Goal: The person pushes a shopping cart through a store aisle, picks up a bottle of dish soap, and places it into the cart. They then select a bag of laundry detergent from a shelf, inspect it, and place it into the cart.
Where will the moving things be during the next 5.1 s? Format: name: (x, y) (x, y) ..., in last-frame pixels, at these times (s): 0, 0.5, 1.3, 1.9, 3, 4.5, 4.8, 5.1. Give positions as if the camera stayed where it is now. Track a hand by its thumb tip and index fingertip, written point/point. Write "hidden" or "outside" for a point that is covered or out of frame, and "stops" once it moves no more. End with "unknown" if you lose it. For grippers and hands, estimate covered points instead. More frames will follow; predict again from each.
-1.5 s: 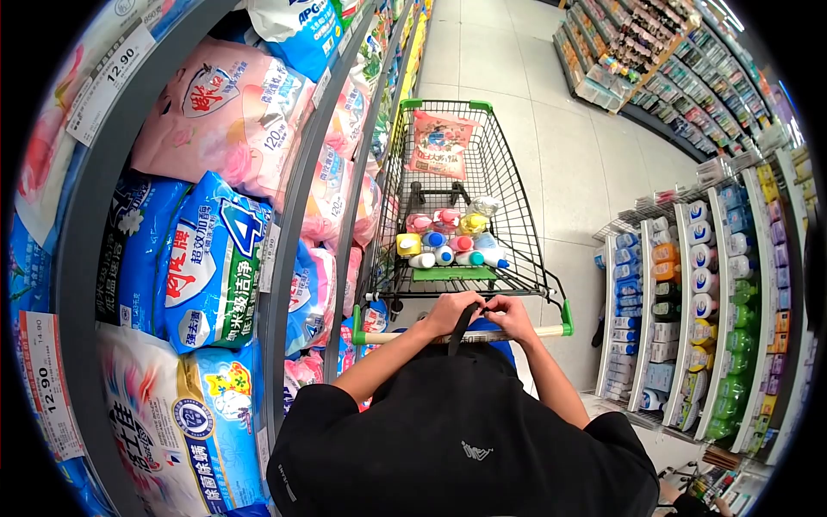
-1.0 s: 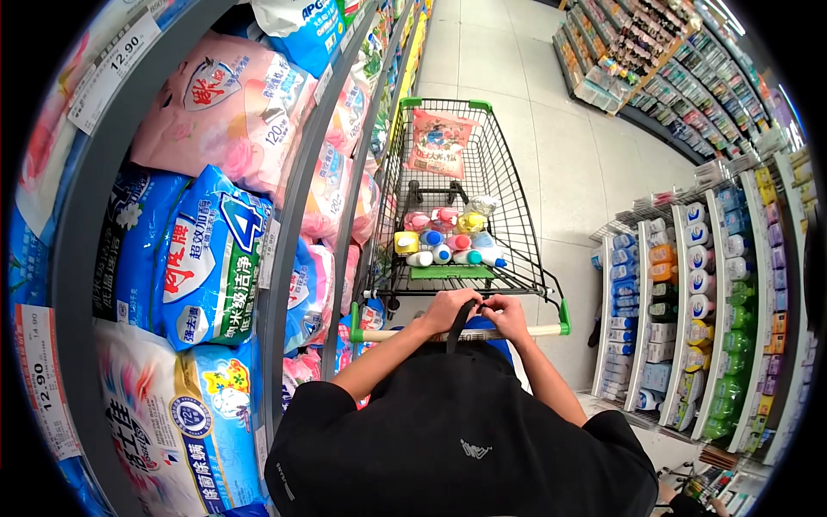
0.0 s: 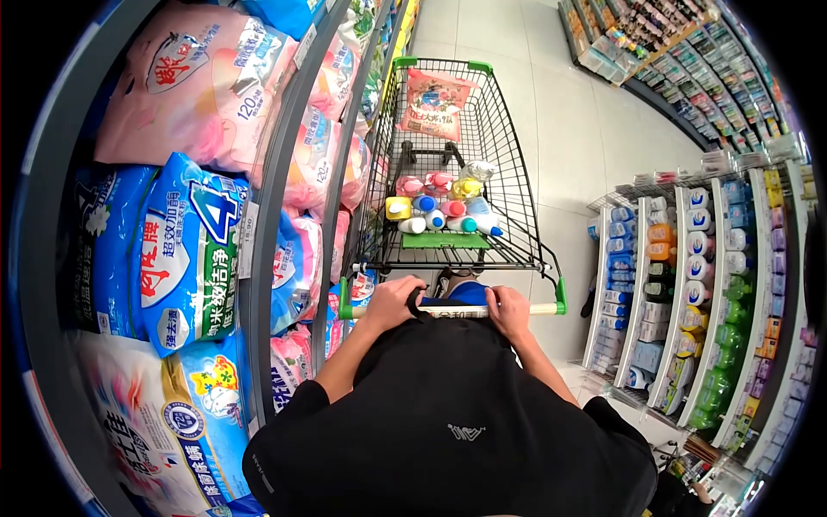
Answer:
black wire shopping cart with green trim: (446, 185) (453, 160) (476, 92) (473, 38) outside outside outside outside
left hand: (422, 294)/(422, 288) (421, 259)/(419, 255) (443, 161)/(433, 158) (437, 94)/(435, 91) (459, 12)/(459, 13) outside outside outside
right hand: (489, 290)/(493, 292) (489, 262)/(494, 267) (506, 170)/(511, 176) (502, 100)/(506, 105) (505, 17)/(509, 20) outside outside outside

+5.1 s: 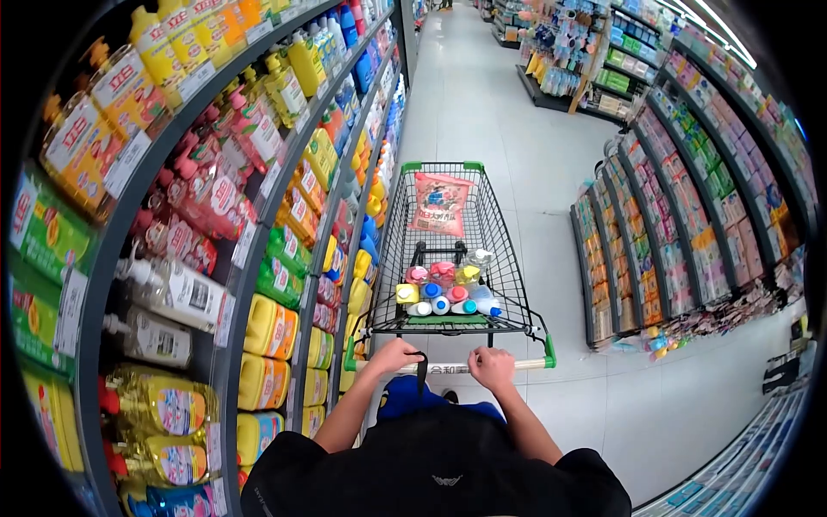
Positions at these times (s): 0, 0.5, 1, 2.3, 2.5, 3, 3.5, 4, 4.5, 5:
black wire shopping cart with green trim: (446, 266) (444, 194) (445, 147) (454, 78) (451, 71) (447, 60) (450, 54) (460, 52) stops
left hand: (422, 360)/(419, 356) (432, 282)/(430, 280) (434, 216)/(430, 212) (454, 112)/(449, 114) (454, 101)/(450, 103) (452, 84)/(449, 86) (439, 67)/(436, 68) (471, 62)/(468, 66) (458, 52)/(457, 52) (428, 48)/(427, 49)
right hand: (474, 352)/(478, 358) (481, 274)/(484, 278) (481, 214)/(483, 215) (486, 113)/(488, 114) (485, 103)/(486, 105) (480, 87)/(483, 89) (481, 73)/(485, 74) (498, 59)/(503, 62) (493, 56)/(498, 57) (489, 52)/(498, 51)

